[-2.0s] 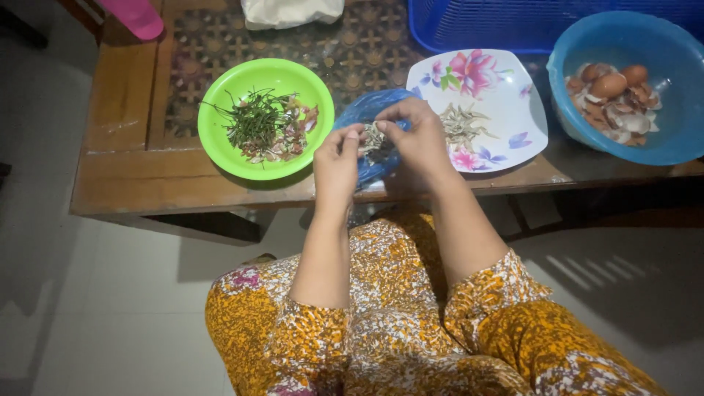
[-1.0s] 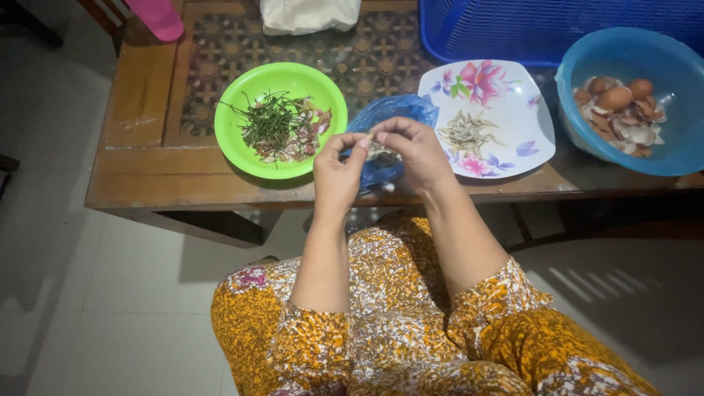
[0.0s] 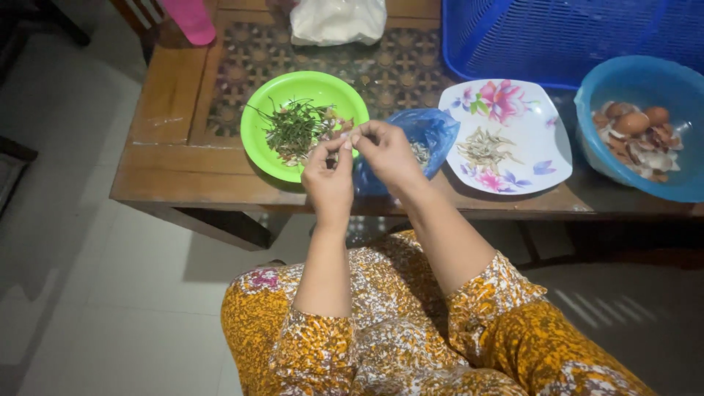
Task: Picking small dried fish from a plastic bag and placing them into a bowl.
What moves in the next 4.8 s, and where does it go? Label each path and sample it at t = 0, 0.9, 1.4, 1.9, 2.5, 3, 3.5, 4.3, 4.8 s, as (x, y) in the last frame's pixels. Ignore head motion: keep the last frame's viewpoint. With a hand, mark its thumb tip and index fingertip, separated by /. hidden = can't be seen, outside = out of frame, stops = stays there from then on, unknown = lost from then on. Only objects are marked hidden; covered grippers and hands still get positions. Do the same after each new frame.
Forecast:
small dried fish: (349, 135) (311, 136) (341, 128) (499, 130) hidden hidden hidden hidden hidden
small dried fish: hidden hidden hidden hidden hidden (387, 140) (362, 138) (316, 132) (314, 130)
left hand: (347, 144)/(346, 142) (306, 141)/(305, 138) (341, 136)/(339, 131) (462, 137)/(464, 125) (385, 131)/(388, 122) (380, 138)/(385, 132) (358, 138)/(359, 136) (313, 139)/(310, 137) (305, 137)/(302, 135)
right hand: (353, 138)/(351, 139) (328, 133)/(316, 131) (345, 125)/(343, 126) (503, 127)/(503, 124) (427, 149)/(427, 144) (428, 135)/(433, 138) (369, 152)/(372, 145) (321, 131)/(318, 134) (328, 128)/(322, 121)

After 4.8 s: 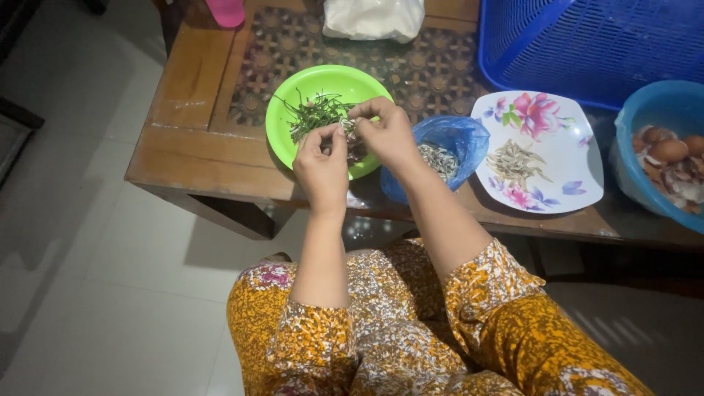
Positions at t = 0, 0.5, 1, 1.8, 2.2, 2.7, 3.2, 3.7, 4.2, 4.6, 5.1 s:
small dried fish: (347, 123) (351, 125) (349, 127) (426, 123) (532, 138) hidden hidden hidden hidden hidden hidden
small dried fish: hidden hidden hidden hidden hidden hidden (409, 133) (363, 132) (346, 132) (350, 130) (509, 120)
left hand: (339, 130)/(336, 128) (346, 132)/(345, 129) (344, 133)/(341, 129) (423, 130)/(423, 121) (446, 124)/(451, 115) (402, 135)/(403, 127) (400, 143)/(399, 134) (358, 134)/(357, 131) (343, 142)/(341, 127) (347, 139)/(345, 129) (437, 131)/(442, 119)
right hand: (360, 122)/(354, 115) (352, 127)/(350, 132) (351, 124)/(346, 129) (429, 119)/(429, 119) (530, 141)/(534, 127) (412, 149)/(416, 142) (420, 128)/(421, 125) (369, 139)/(368, 138) (348, 135)/(347, 136) (364, 128)/(359, 129) (506, 121)/(502, 125)

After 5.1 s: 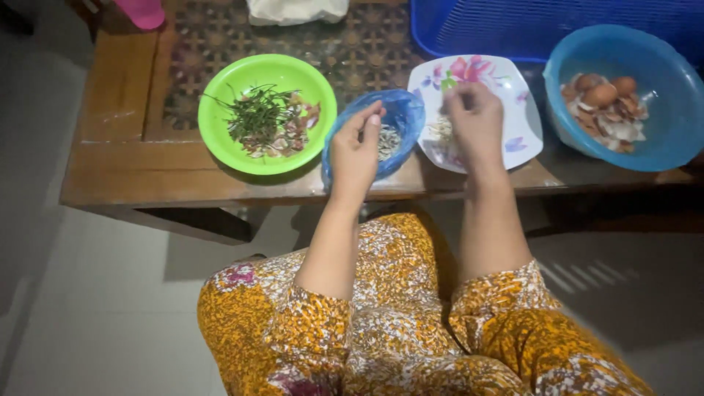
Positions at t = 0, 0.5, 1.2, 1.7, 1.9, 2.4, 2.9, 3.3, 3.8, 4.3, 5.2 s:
small dried fish: hidden hidden (342, 115) (291, 125) (287, 130) (284, 128) (276, 129) (276, 129) (274, 130) (278, 131) (417, 103)
left hand: (376, 117)/(380, 103) (349, 122)/(348, 114) (338, 123)/(344, 123) (287, 133)/(287, 126) (284, 136)/(282, 129) (279, 134)/(278, 130) (274, 135)/(272, 131) (274, 137)/(273, 131) (273, 137)/(271, 132) (272, 139)/(271, 134) (417, 133)/(415, 111)
right hand: (444, 96)/(442, 100) (380, 123)/(378, 118) (347, 111)/(344, 106) (299, 119)/(296, 119) (289, 125)/(290, 125) (286, 127)/(282, 127) (288, 126)/(277, 121) (279, 130)/(281, 134) (278, 122)/(276, 128) (284, 118)/(283, 125) (417, 99)/(416, 100)

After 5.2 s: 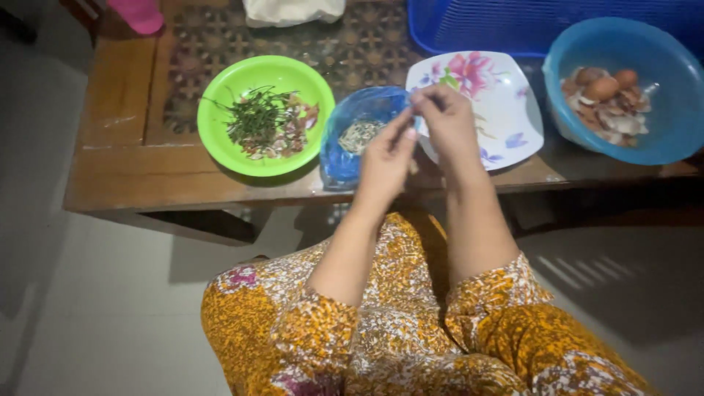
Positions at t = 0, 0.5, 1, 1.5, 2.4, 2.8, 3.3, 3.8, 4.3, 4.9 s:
small dried fish: hidden hidden hidden (375, 123) (357, 125) (342, 125) (297, 125) (286, 129) stops
left hand: (414, 133)/(412, 111) (367, 136)/(367, 122) (336, 148)/(337, 130) (339, 146)/(340, 133) (348, 135)/(347, 135) (331, 134)/(335, 121) (298, 135)/(295, 124) (277, 134)/(273, 125) (274, 125)/(277, 121) (273, 129)/(272, 123)
right hand: (415, 100)/(414, 101) (396, 121)/(393, 111) (355, 141)/(357, 131) (384, 116)/(381, 115) (371, 124)/(367, 117) (357, 125)/(356, 125) (318, 134)/(319, 134) (297, 132)/(299, 126) (291, 131)/(293, 128) (292, 131)/(290, 139)

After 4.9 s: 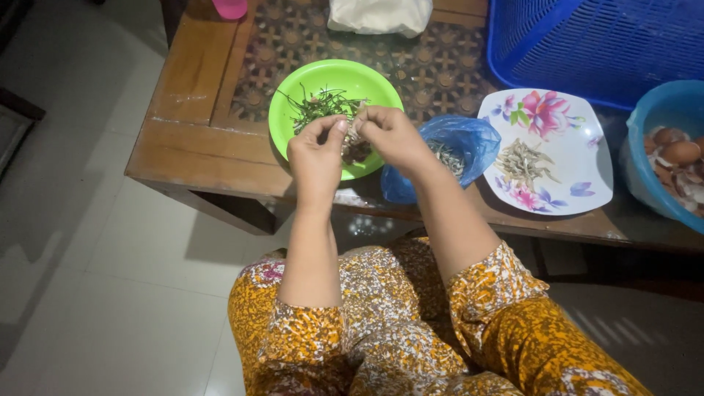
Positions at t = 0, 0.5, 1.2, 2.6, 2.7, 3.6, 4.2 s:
small dried fish: hidden hidden hidden hidden (430, 143) (362, 122) (351, 121)
left hand: (342, 122)/(342, 117) (334, 122)/(334, 116) (334, 121)/(333, 118) (411, 131)/(417, 122) (400, 130)/(405, 121) (358, 127)/(356, 121) (348, 129)/(347, 122)
right hand: (357, 127)/(352, 134) (358, 120)/(358, 119) (370, 125)/(364, 126) (434, 155)/(430, 139) (436, 149)/(431, 139) (370, 127)/(371, 121) (358, 120)/(356, 120)

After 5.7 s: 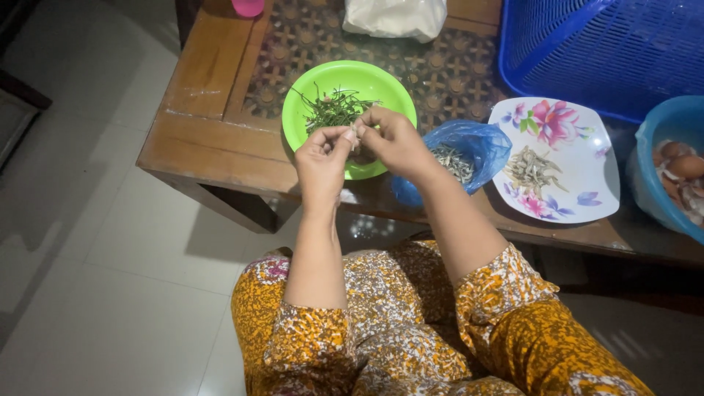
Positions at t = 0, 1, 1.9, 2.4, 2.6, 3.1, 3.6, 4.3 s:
small dried fish: (354, 130) (354, 126) (418, 123) (542, 148) hidden hidden hidden hidden
small dried fish: hidden hidden hidden hidden hidden hidden (416, 131) (382, 118)
left hand: (350, 133)/(350, 130) (352, 129)/(351, 125) (417, 130)/(420, 115) (511, 174)/(512, 158) (459, 154)/(459, 140) (417, 146)/(419, 134) (402, 138)/(406, 130) (382, 126)/(379, 120)
right hand: (359, 130)/(359, 131) (357, 125)/(358, 129) (419, 120)/(417, 119) (544, 150)/(546, 141) (492, 141)/(497, 134) (434, 150)/(438, 143) (422, 138)/(424, 133) (396, 134)/(388, 120)

